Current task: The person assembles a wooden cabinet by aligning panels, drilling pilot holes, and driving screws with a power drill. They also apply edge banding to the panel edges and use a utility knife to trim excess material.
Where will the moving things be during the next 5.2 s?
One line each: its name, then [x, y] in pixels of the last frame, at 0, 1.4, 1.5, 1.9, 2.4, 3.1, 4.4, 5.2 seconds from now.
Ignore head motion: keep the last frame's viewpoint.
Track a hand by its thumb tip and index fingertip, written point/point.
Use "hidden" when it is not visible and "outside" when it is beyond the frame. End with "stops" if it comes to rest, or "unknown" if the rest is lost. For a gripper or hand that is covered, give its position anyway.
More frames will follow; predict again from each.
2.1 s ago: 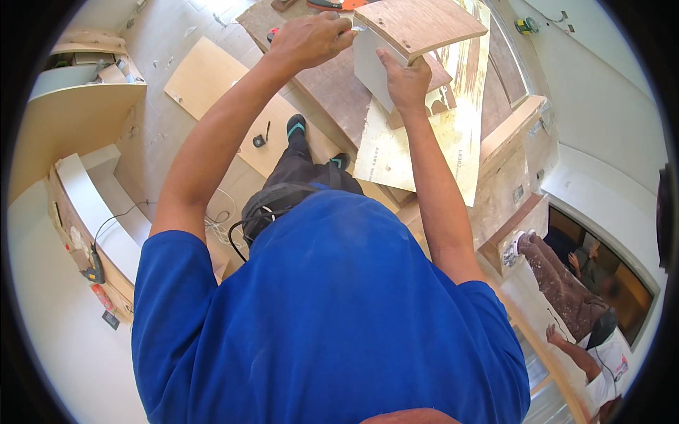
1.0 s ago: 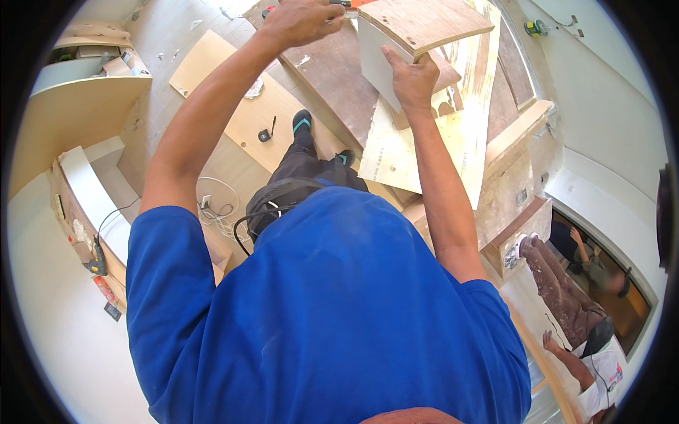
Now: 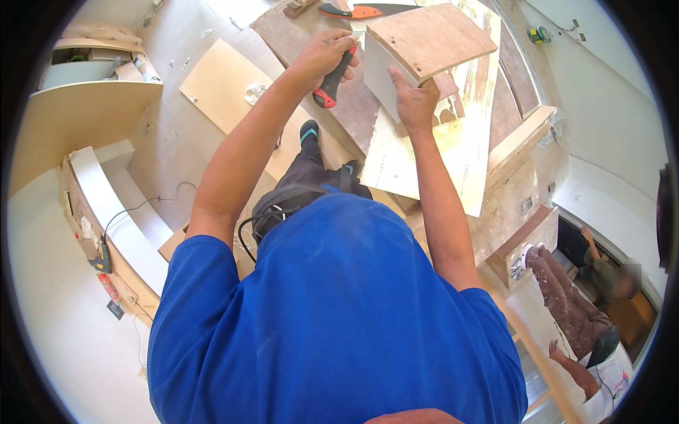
red and black utility knife: [335, 73] [336, 72] [336, 72] [343, 72] [346, 80] [341, 55] [325, 49] [327, 50]

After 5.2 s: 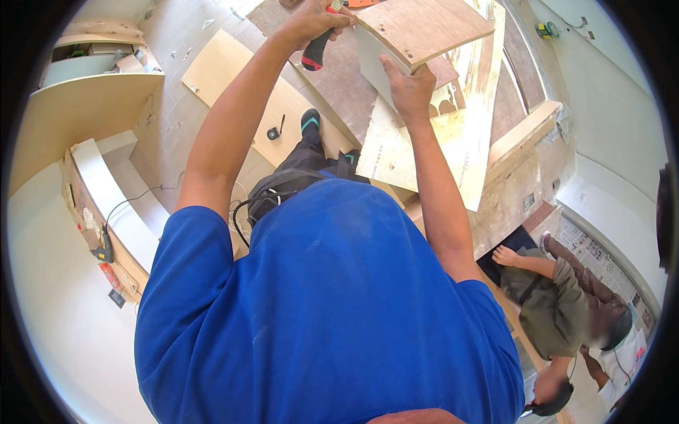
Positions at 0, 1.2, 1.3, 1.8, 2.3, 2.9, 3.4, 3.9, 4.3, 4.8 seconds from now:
red and black utility knife: [320, 39] [328, 47] [326, 43] [335, 28] [327, 62] [332, 91] [312, 59] [314, 34] [311, 47] [312, 49]
left hand: [352, 19]/[350, 23] [355, 25]/[356, 24] [353, 28]/[352, 27] [350, 19]/[339, 22] [341, 32]/[343, 28] [347, 56]/[358, 61] [346, 19]/[347, 23] [343, 12]/[337, 15] [348, 14]/[346, 25] [350, 17]/[343, 28]
right hand: [383, 58]/[394, 56] [386, 59]/[396, 61] [388, 60]/[398, 62] [387, 58]/[396, 57] [387, 58]/[396, 56] [386, 56]/[396, 54] [380, 50]/[394, 47] stops

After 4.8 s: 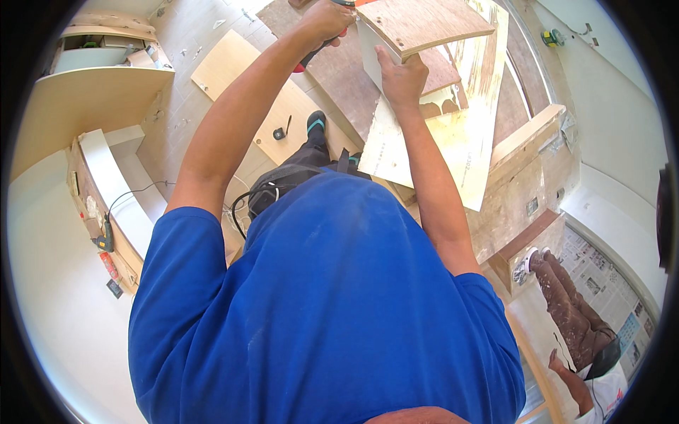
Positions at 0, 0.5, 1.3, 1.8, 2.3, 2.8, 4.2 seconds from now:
left hand: [354, 17]/[347, 27] [351, 17]/[344, 28] [345, 36]/[341, 36] [357, 19]/[349, 29] [349, 13]/[345, 21] [354, 17]/[351, 23] [328, 35]/[329, 26]
right hand: [378, 49]/[392, 46] [374, 50]/[388, 48] [370, 50]/[384, 52] [376, 47]/[391, 55] [374, 44]/[390, 47] [373, 41]/[390, 51] [371, 37]/[390, 49]

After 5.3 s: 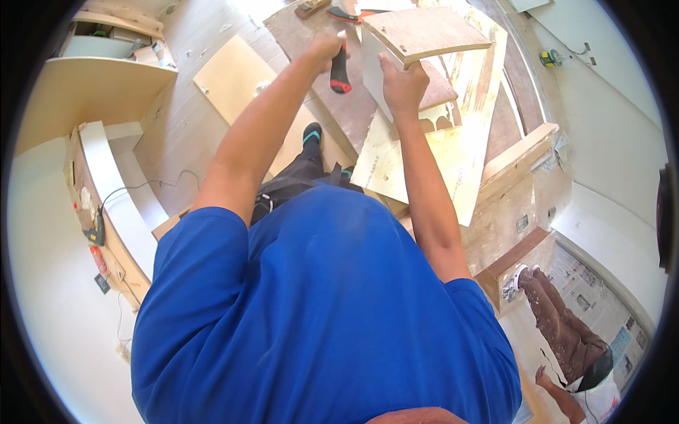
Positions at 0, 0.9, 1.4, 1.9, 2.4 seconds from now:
plywood cabinet assembly with white side: [416, 55] [483, 89] [494, 99] [516, 104] [519, 105]
red and black utility knife: [339, 66] [351, 82] [365, 103] stops
left hand: [347, 36]/[344, 42] [448, 40]/[442, 27] [453, 41]/[443, 32] [464, 42]/[462, 42] [459, 37]/[450, 45]
right hand: [382, 55]/[396, 58] [479, 91]/[489, 88] [470, 106]/[482, 99] [468, 104]/[479, 103] [460, 105]/[472, 106]

